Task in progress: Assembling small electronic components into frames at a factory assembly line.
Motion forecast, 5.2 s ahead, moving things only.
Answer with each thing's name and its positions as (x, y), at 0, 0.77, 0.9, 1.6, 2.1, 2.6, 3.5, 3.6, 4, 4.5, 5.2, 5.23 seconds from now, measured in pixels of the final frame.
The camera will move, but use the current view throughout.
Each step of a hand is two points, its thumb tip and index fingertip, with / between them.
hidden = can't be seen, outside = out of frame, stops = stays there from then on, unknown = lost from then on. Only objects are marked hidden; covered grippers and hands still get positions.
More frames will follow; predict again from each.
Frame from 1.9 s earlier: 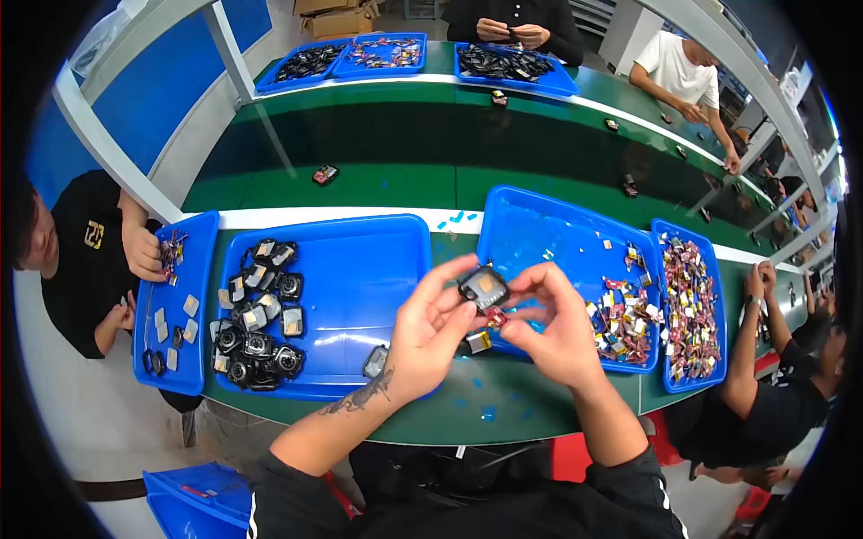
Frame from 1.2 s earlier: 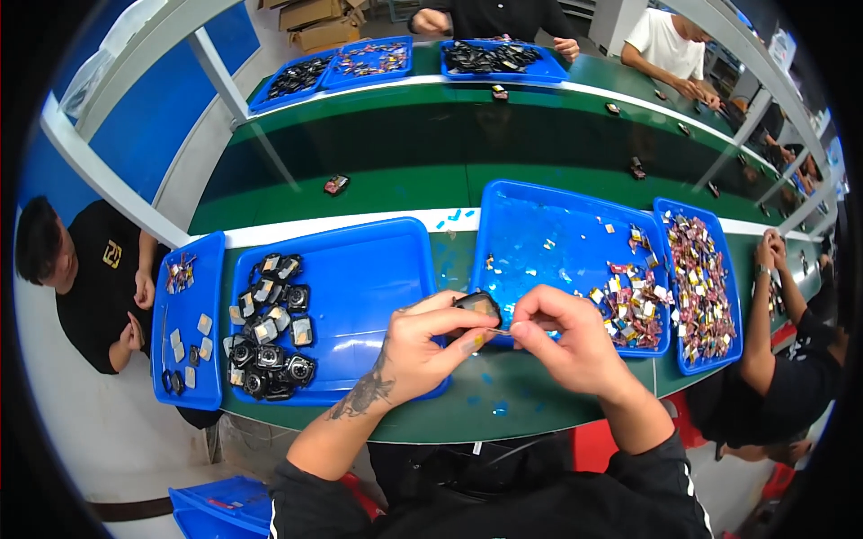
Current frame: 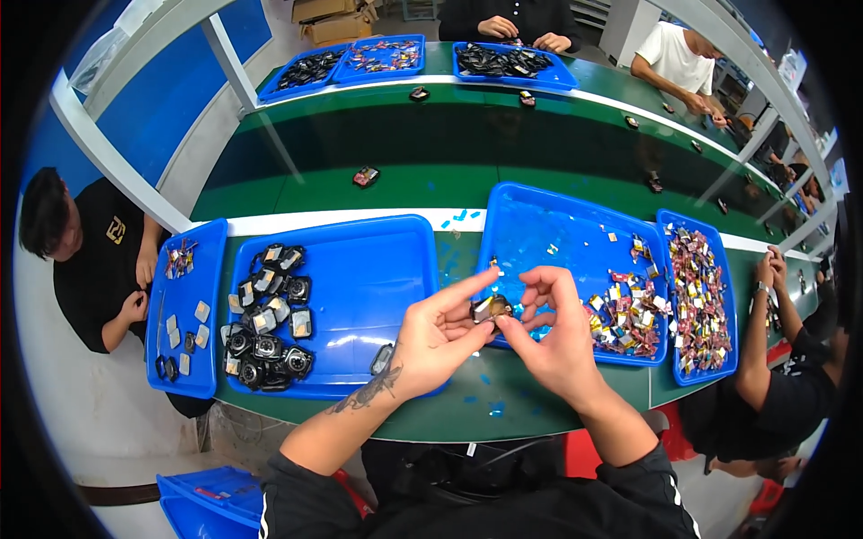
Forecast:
black plastic frame: (488, 309) (592, 159) stops
red circuit board with battery: (496, 309) (594, 171) stops
black plastic frame: hidden hidden hidden (472, 296) (447, 271) (461, 301) (461, 328) (473, 343) (482, 307) (466, 292) (494, 305) (495, 307)
small grey square screen: hidden hidden hidden (475, 280) (513, 276) (511, 304) (505, 315) (505, 316) (522, 299) (516, 301) hidden hidden
left hand: (489, 327)/(491, 269) (309, 329)/(296, 317) (312, 325)/(295, 318) (471, 288)/(480, 263) (432, 271)/(451, 264) (465, 299)/(467, 262) (462, 311)/(453, 290) (478, 338)/(461, 299) (491, 329)/(483, 282) (460, 298)/(472, 291) (471, 290)/(499, 286) (471, 289)/(500, 287)
right hand: (506, 318)/(525, 286) (506, 174)/(524, 162) (502, 166)/(516, 153) (492, 295)/(492, 276) (525, 269)/(522, 265) (519, 285)/(520, 296) (494, 293)/(483, 295) (476, 320)/(477, 319) (499, 285)/(486, 297) (499, 288)/(486, 287) (514, 309)/(508, 279) (512, 311)/(505, 280)

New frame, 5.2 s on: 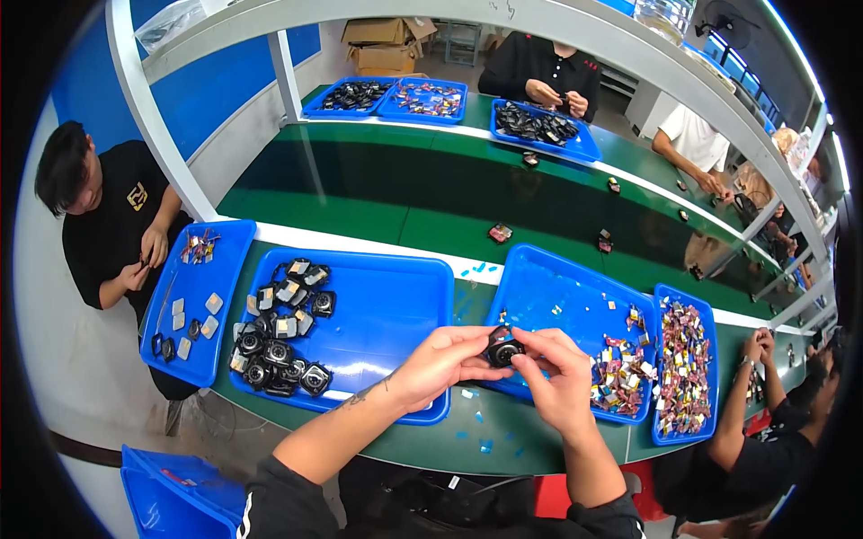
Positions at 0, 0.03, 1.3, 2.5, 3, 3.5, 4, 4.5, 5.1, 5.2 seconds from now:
black plastic frame: (503, 350) (503, 353) (499, 351) (488, 375) (460, 326) (467, 328) (489, 347) (488, 345) (496, 345) (483, 338)
red circuit board with battery: hidden hidden hidden hidden hidden (603, 322) (522, 376) (517, 370) (522, 372) (512, 358)
left hand: (485, 334)/(509, 335) (486, 334)/(510, 336) (491, 361)/(505, 348) (483, 383)/(484, 375) (466, 317)/(465, 322) (469, 325)/(469, 290) (507, 382)/(514, 367) (506, 377)/(508, 368) (513, 380)/(515, 369) (507, 369)/(508, 360)
right hand: (519, 357)/(519, 330) (518, 358)/(517, 330) (504, 362)/(505, 339) (501, 377)/(500, 363) (633, 343)/(632, 330) (617, 337)/(621, 333) (529, 385)/(531, 376) (525, 374)/(522, 364) (536, 345)/(536, 349) (556, 322)/(557, 302)

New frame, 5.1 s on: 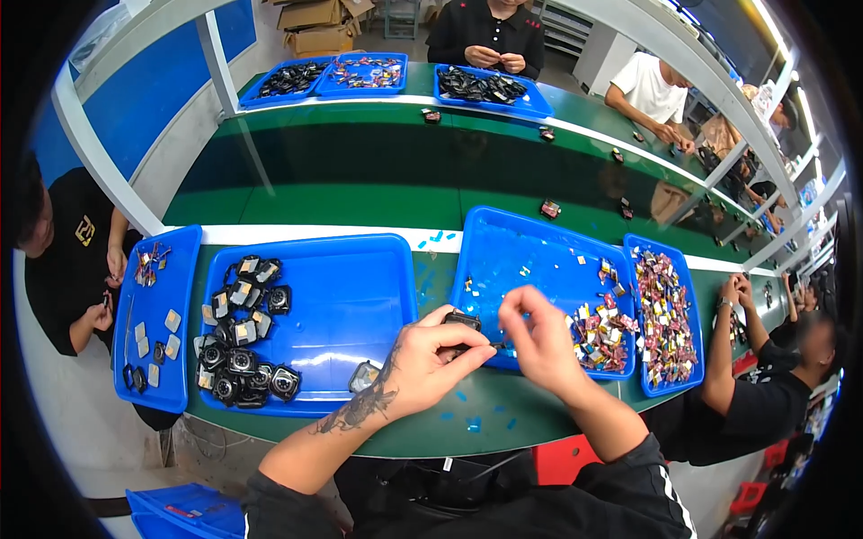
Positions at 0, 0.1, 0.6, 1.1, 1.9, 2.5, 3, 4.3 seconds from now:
black plastic frame: (461, 322) (447, 316) (458, 294) (459, 307) (467, 318) (455, 300) stops
red circuit board with battery: (494, 346) (481, 333) (507, 327) (460, 320) (473, 335) (457, 320) (461, 316) (473, 338)
left hand: (486, 357)/(486, 345) (478, 345)/(477, 336) (446, 307)/(452, 290) (443, 319)/(453, 299) (456, 331)/(462, 297) (446, 314)/(456, 285) (451, 324)/(458, 289) (441, 330)/(470, 307)
right hand: (504, 315)/(506, 318) (522, 287)/(520, 267) (513, 316)/(504, 308) (478, 325)/(470, 313) (484, 329)/(472, 319) (465, 316)/(465, 301) (471, 317)/(472, 312) (487, 336)/(485, 326)

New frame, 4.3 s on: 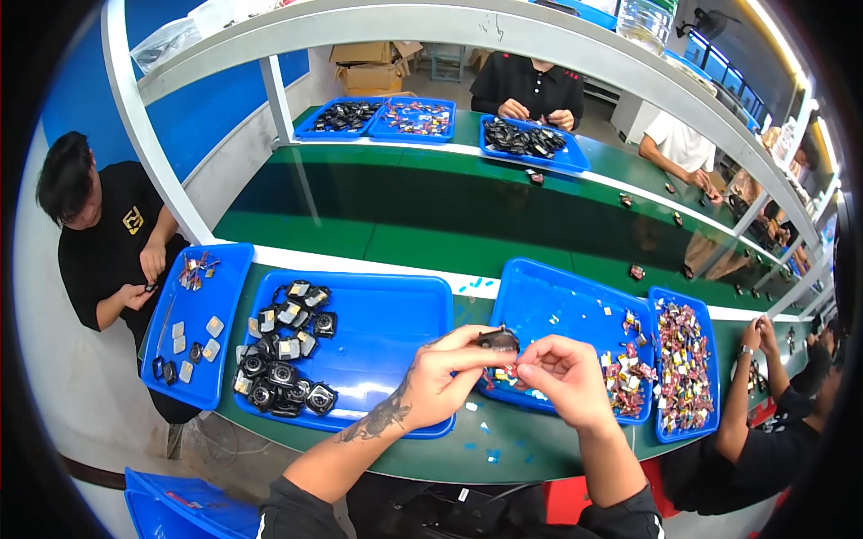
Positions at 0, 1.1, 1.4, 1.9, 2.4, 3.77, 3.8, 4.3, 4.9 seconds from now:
black plastic frame: (498, 341) (512, 344) (512, 346) (501, 347) (516, 271) (592, 239) stops
red circuit board with battery: (507, 372) (520, 356) (518, 358) (506, 361) (522, 285) (594, 245) stops
black plastic frame: hidden hidden hidden hidden hidden hidden hidden (371, 320) (470, 355)
red circuit board with battery: hidden hidden hidden hidden hidden (636, 324) (636, 325) (633, 324) (495, 368)
left hand: (480, 362)/(508, 344) (504, 377)/(513, 349) (505, 376)/(515, 343) (507, 369)/(511, 330) (417, 424)/(428, 403) (312, 339)/(317, 327) (314, 339)/(318, 328) (364, 325)/(373, 298) (493, 383)/(495, 370)
right hand: (520, 371)/(519, 362) (518, 365)/(537, 351) (518, 364)/(540, 359) (518, 365)/(543, 345) (537, 283)/(546, 258) (642, 340)/(644, 332) (641, 342)/(643, 334) (638, 337)/(637, 329) (504, 371)/(501, 363)

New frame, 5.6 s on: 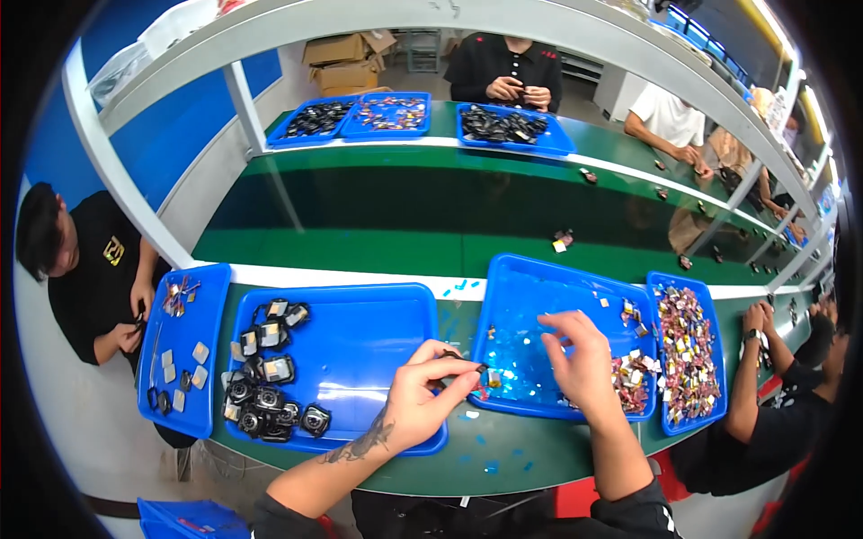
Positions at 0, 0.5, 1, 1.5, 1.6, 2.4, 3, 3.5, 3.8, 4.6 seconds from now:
black plastic frame: (446, 360) (440, 375) (441, 372) (461, 373) (458, 370) (468, 378) (456, 366) (473, 385) (461, 380) (472, 378)
red circuit board with battery: (480, 369) (477, 384) (494, 385) (488, 385) (476, 388) (464, 392) (460, 396) (485, 398) (474, 391) (481, 382)
left hand: (472, 379)/(477, 368) (467, 387)/(472, 373) (455, 370)/(456, 344) (463, 377)/(463, 343) (460, 376)/(460, 342) (467, 394)/(474, 359) (450, 382)/(464, 359) (460, 401)/(466, 394) (463, 389)/(471, 385) (471, 395)/(469, 351)
right hand: (550, 334)/(547, 319) (500, 380)/(501, 370) (520, 366)/(513, 361) (505, 378)/(498, 367) (503, 382)/(494, 369) (481, 384)/(485, 378) (483, 388)/(484, 372) (494, 383)/(492, 389) (486, 388)/(487, 377) (489, 388)/(511, 348)

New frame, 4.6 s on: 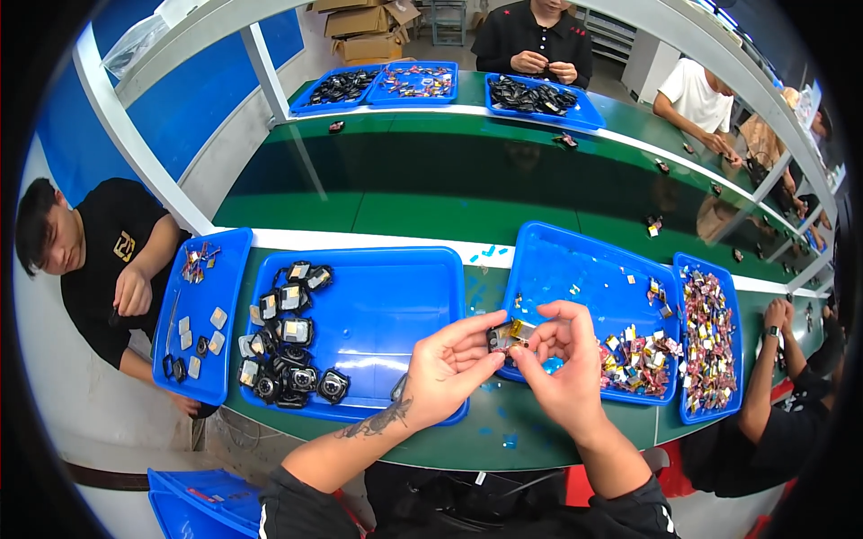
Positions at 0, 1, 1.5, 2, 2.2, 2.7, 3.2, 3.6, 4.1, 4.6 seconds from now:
black plastic frame: (506, 336) (590, 202) stops
red circuit board with battery: (515, 340) (584, 211) stops
black plastic frame: hidden (301, 305) (466, 308) (474, 322) (488, 329) (502, 348) (501, 353) (507, 360) (474, 331) (509, 339)
red circuit board with battery: hidden hidden (649, 287) (583, 331) (555, 348) (521, 353) (514, 367) (521, 376) (533, 356) (513, 358)
left hand: (499, 360)/(499, 314) (298, 313)/(292, 300) (464, 300)/(471, 287) (474, 316)/(480, 303) (492, 325)/(504, 310) (520, 370)/(520, 365) (519, 372)/(518, 367) (514, 376)/(520, 378) (474, 328)/(472, 308) (500, 358)/(511, 321)
right hand: (517, 353)/(541, 313) (567, 208)/(578, 193) (645, 299)/(649, 283) (602, 326)/(598, 316) (565, 348)/(559, 326) (531, 352)/(534, 331) (523, 368)/(529, 361) (529, 367)/(514, 346) (547, 351)/(537, 341) (521, 358)/(529, 350)

